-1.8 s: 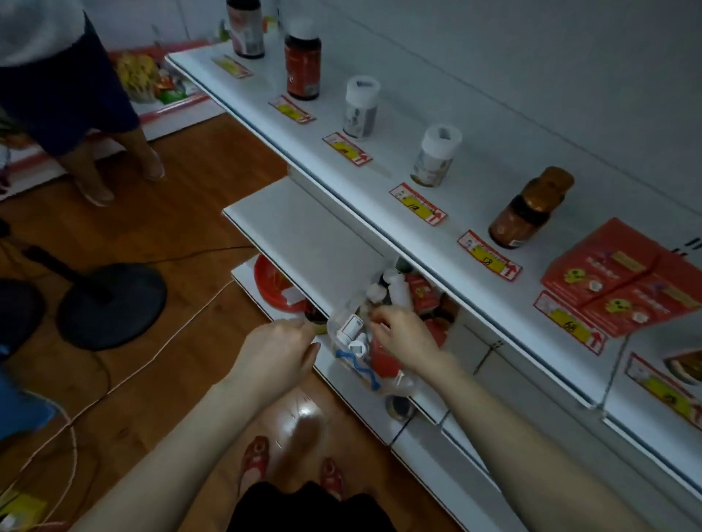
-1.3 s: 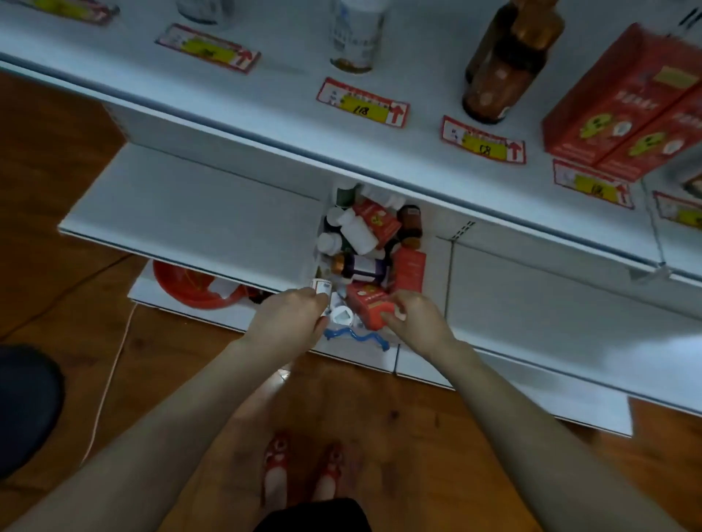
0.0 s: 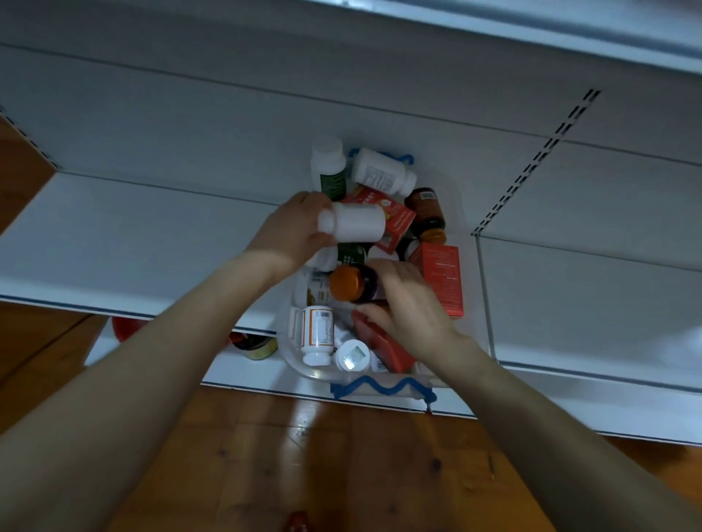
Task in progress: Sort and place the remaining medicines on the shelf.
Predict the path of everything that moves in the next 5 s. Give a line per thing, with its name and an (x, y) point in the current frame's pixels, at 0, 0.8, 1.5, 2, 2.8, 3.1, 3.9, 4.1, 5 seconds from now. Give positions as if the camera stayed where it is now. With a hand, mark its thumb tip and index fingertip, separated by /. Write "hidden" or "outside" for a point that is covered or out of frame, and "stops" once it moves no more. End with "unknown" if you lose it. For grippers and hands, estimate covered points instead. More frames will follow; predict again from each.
white bottle with blue label: (353, 223) (363, 467) hidden hidden hidden hidden hidden hidden outside
left hand: (337, 231)/(330, 200) (348, 380)/(286, 296) unknown

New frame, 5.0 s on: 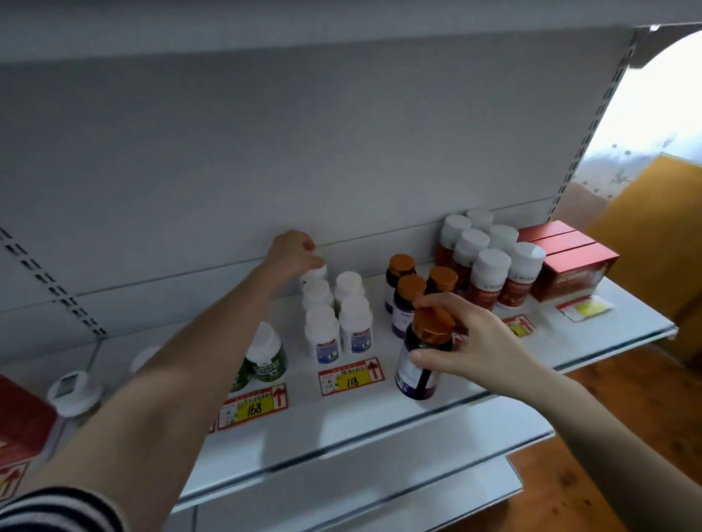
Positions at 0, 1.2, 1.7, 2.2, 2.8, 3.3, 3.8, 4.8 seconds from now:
dark bottle with purple label and orange cap: (423, 354) (483, 286) (546, 293) (559, 286) (466, 222) (431, 257) (425, 260) hidden
left hand: (324, 260)/(313, 247) (417, 283)/(450, 321) (525, 331)/(510, 304) (565, 332)/(524, 300) (455, 383)/(421, 386) (453, 377)/(421, 386) (452, 370)/(419, 381) outside
right hand: (405, 350)/(409, 303) (506, 264)/(488, 222) (572, 219)/(550, 238) (564, 239)/(557, 243) (449, 195)/(473, 203) (422, 251)/(417, 244) (417, 255)/(413, 248) outside

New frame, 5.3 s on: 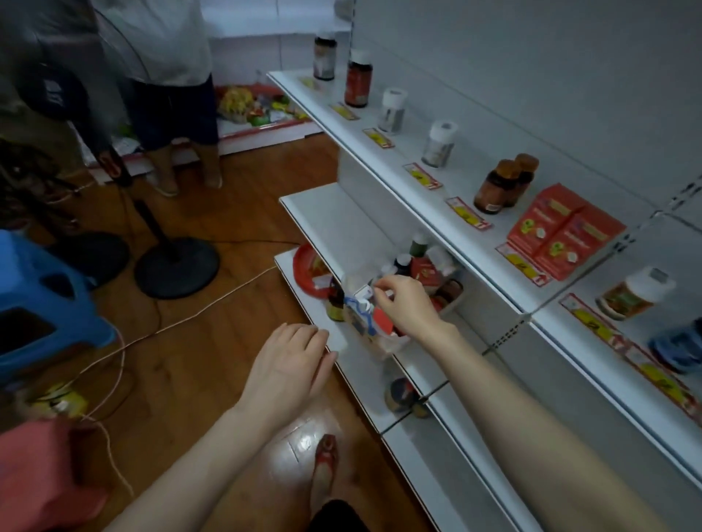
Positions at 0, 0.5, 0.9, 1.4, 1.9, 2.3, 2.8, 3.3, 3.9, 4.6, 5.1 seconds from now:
red medicine box with yellow cartoon: (383, 321) (383, 321) (383, 321) (383, 321) (383, 311) (376, 291) (372, 272) (370, 271) (345, 246) (351, 176) (385, 162)
red medicine box with yellow cartoon: (423, 309) (423, 309) (423, 309) (423, 309) (423, 309) (423, 309) (414, 312) (391, 305) (367, 263) (386, 168) (400, 154)
left hand: (337, 345)/(322, 345) (321, 242)/(316, 249) (319, 242)/(320, 248) (346, 279)/(352, 273) (366, 292)/(381, 282) (384, 267)/(384, 276) (367, 252)/(360, 252) (362, 250)/(358, 252) (333, 229)/(326, 229) (322, 167)/(336, 170) (365, 132)/(389, 174)
right hand: (378, 289)/(376, 294) (375, 256)/(376, 262) (378, 281)/(386, 282) (377, 307)/(389, 311) (380, 300)/(403, 301) (375, 287)/(392, 278) (421, 293)/(433, 297) (394, 292)/(405, 289) (380, 254)/(389, 250) (404, 163)/(413, 173) (387, 159)/(443, 167)

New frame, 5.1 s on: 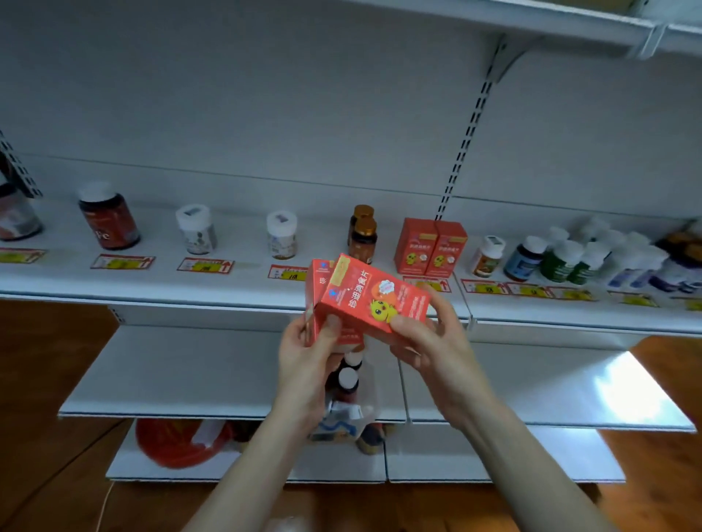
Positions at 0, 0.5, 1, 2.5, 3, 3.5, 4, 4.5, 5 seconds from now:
red medicine box with yellow cartoon: (327, 307) (412, 259) (423, 243) (386, 216) (415, 212) (473, 178) (462, 203) (444, 216) (441, 218)
red medicine box with yellow cartoon: (374, 301) (457, 293) (471, 268) (416, 212) stops
left hand: (347, 313)/(333, 313) (428, 277)/(399, 261) (442, 256)/(410, 249) (400, 224)/(370, 221) (417, 226)/(400, 212) (445, 234)/(423, 228) (420, 307)/(410, 301) stops
right hand: (381, 318)/(405, 282) (458, 305)/(447, 228) (478, 237)/(474, 230) (417, 215)/(413, 207) (430, 160)/(421, 167) (478, 157)/(473, 143) (459, 195)/(452, 180) (442, 221)/(432, 210) (441, 217)/(433, 209)

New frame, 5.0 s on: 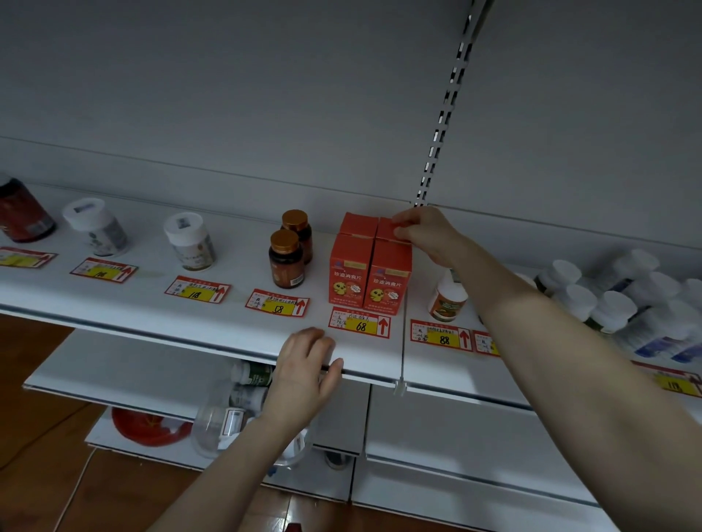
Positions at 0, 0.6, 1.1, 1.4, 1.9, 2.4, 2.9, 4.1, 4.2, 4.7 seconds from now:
white bottle with green label: (252, 373) (252, 373) (252, 373) (252, 373) (252, 373) (262, 375) (250, 380) outside outside outside
dark bottle with red Fe label and white cap: (294, 401) (294, 401) (294, 401) (294, 401) (294, 401) (290, 404) (277, 406) (41, 502) (35, 489) outside
left hand: (337, 357)/(329, 345) (336, 359)/(327, 360) (185, 446)/(185, 442) (106, 508)/(115, 506) (194, 423)/(196, 414) (249, 369)/(257, 354) (213, 418)/(228, 387) outside outside outside
right hand: (394, 233)/(390, 221) (396, 209)/(392, 208) (281, 323)/(284, 315) (225, 430)/(234, 420) (263, 432)/(276, 425) (291, 399)/(299, 386) (277, 407)/(288, 389) (78, 418)/(46, 429) (72, 408)/(41, 416) outside

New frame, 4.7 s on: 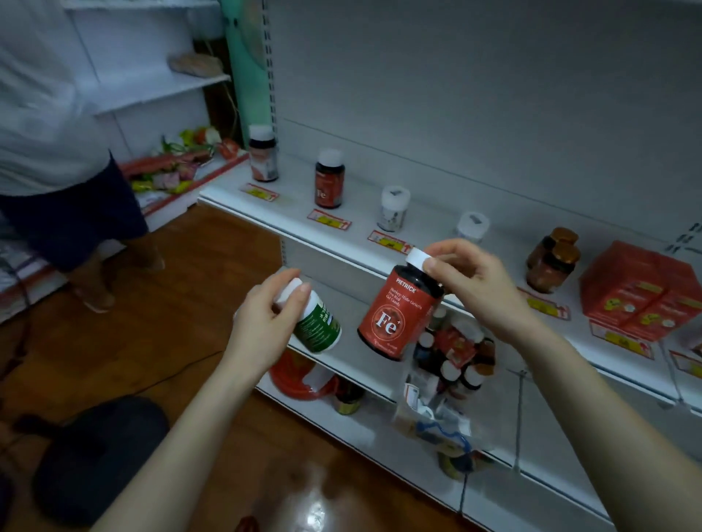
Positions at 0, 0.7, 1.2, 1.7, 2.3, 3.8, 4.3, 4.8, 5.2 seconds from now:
white bottle with green label: (310, 318) (167, 221) (221, 187) (232, 170) (242, 147) outside outside outside outside
dark bottle with red Fe label and white cap: (401, 306) (323, 182) (353, 179) (350, 183) (291, 144) hidden hidden hidden hidden
left hand: (311, 280)/(303, 264) (201, 221)/(206, 202) (244, 194)/(248, 178) (254, 175)/(261, 161) (251, 128)/(276, 143) outside outside outside outside
right hand: (421, 261)/(420, 256) (327, 159)/(332, 148) (357, 163)/(359, 152) (355, 170)/(354, 159) (268, 117)/(271, 125) outside outside outside outside

